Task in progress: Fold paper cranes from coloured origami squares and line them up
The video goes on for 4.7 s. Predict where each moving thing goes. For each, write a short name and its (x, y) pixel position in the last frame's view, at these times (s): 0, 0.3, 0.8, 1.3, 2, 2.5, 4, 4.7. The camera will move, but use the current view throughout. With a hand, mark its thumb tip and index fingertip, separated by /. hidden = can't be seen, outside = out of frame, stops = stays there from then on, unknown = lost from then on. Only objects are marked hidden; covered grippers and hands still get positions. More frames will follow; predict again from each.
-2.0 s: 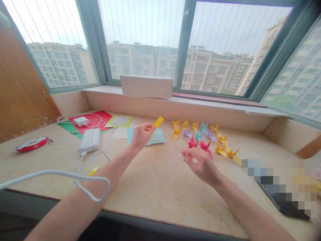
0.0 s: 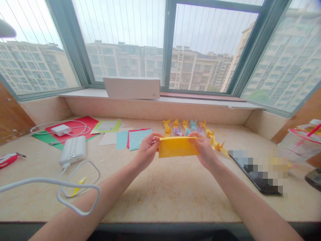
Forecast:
yellow origami paper: (178, 147) (178, 149) (177, 152) (175, 154) (178, 143) (167, 139) (176, 158) (173, 165)
left hand: (164, 140)/(163, 140) (160, 137)/(163, 144) (171, 149)/(170, 150) (171, 150)/(171, 151) (167, 140)/(166, 149) (163, 137)/(172, 144) (172, 146)/(173, 154) (169, 144)/(168, 154)
right hand: (188, 140)/(189, 138) (188, 145)/(189, 144) (188, 137)/(184, 134) (182, 142)/(178, 142) (190, 135)/(190, 134) (180, 149)/(177, 151) (177, 148)/(176, 148) (179, 145)/(177, 148)

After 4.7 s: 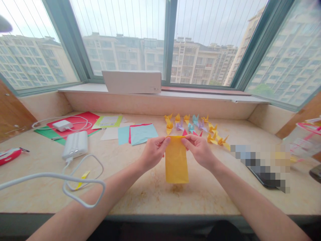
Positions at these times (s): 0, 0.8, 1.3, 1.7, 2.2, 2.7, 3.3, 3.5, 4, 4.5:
yellow origami paper: (176, 159) (178, 146) (177, 148) (178, 152) (176, 156) (179, 157) (169, 131) (168, 129) (170, 135) (172, 137)
left hand: (172, 138)/(171, 149) (178, 144)/(179, 145) (177, 144)/(176, 150) (178, 148)/(177, 152) (176, 146)/(177, 150) (180, 148)/(184, 150) (167, 133)/(171, 131) (170, 136)/(171, 131) (174, 143)/(178, 137) (179, 147)/(181, 142)
right hand: (181, 140)/(179, 142) (181, 141)/(179, 135) (182, 139)/(182, 133) (183, 138)/(184, 132) (183, 143)/(181, 141) (183, 143)/(181, 144) (177, 153)/(171, 148) (178, 152)/(174, 143) (185, 145)/(180, 145) (184, 139)/(185, 139)

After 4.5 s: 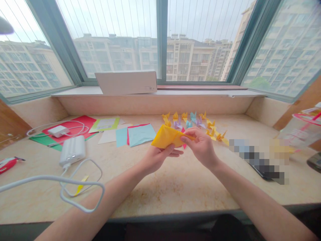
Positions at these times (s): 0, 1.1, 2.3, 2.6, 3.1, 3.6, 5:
yellow origami paper: (169, 137) (165, 131) (160, 129) (159, 130) (162, 127) (171, 131) (169, 134)
left hand: (177, 146)/(179, 141) (170, 138)/(173, 138) (168, 136)/(170, 133) (170, 138)/(172, 139) (171, 138)/(170, 141) (172, 141)/(175, 146) (164, 132)/(166, 136)
right hand: (182, 138)/(183, 137) (186, 132)/(182, 135) (176, 142)/(176, 137) (175, 143)/(176, 140) (173, 147)/(173, 149) (173, 146)/(175, 155) (177, 142)/(174, 131)

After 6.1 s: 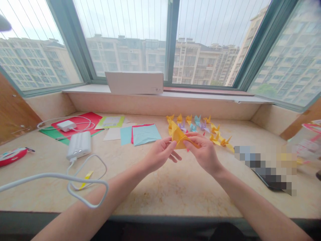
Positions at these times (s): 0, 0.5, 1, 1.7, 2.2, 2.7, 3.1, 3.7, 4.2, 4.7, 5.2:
yellow origami paper: (178, 136) (178, 133) (176, 139) (177, 144) (176, 145) (177, 146) (178, 145) (179, 146) (178, 147) (177, 151) (185, 149)
left hand: (181, 143)/(184, 143) (178, 141)/(179, 144) (177, 140)/(177, 140) (174, 139)/(169, 138) (177, 145)/(178, 146) (178, 145)/(177, 146) (180, 148)/(177, 147) (174, 150)/(177, 149) (176, 148)/(175, 147) (175, 152)/(174, 146) (182, 155)/(177, 148)
right hand: (184, 142)/(182, 142) (187, 137)/(186, 141) (182, 147)/(181, 147) (180, 149)/(172, 143) (177, 151)/(172, 143) (178, 148)/(172, 144) (180, 146)/(174, 143) (178, 152)/(177, 137) (183, 148)/(177, 138) (180, 150)/(178, 145) (187, 148)/(184, 143)

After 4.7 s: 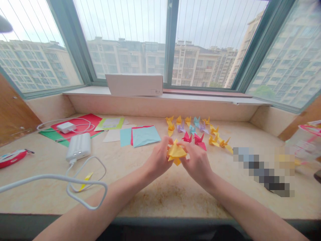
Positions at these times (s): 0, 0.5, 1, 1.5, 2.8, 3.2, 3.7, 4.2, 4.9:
yellow origami paper: (177, 152) (184, 150) (179, 152) (178, 149) (174, 145) (175, 140) (172, 137) (179, 143) (184, 141)
left hand: (175, 153)/(173, 148) (181, 157)/(177, 149) (178, 143)/(176, 140) (178, 144)/(175, 144) (179, 146)/(175, 142) (179, 143)/(180, 147) (172, 137)/(169, 144) (179, 145)/(176, 151) (181, 147)/(181, 158)
right hand: (179, 151)/(178, 146) (186, 149)/(183, 144) (183, 151)/(182, 137) (185, 141)/(182, 141) (183, 145)/(183, 141) (183, 144)/(186, 140) (183, 147)/(178, 140) (186, 142)/(184, 146) (190, 140)/(189, 141)

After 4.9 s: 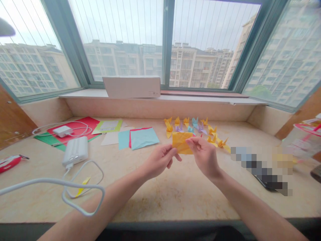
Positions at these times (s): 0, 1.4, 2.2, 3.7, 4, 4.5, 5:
yellow origami paper: (183, 143) (181, 148) (183, 150) (182, 143) stops
left hand: (179, 149)/(179, 160) (174, 145)/(174, 151) (174, 144)/(176, 146) (177, 147)/(177, 152) (178, 147)/(177, 155) (178, 148)/(178, 154) (177, 146)/(177, 155)
right hand: (188, 141)/(187, 143) (181, 148)/(184, 139) (185, 148)/(183, 149) (185, 142)/(189, 128) (186, 139)/(187, 130) (186, 139)/(183, 138) (186, 139)/(183, 140)

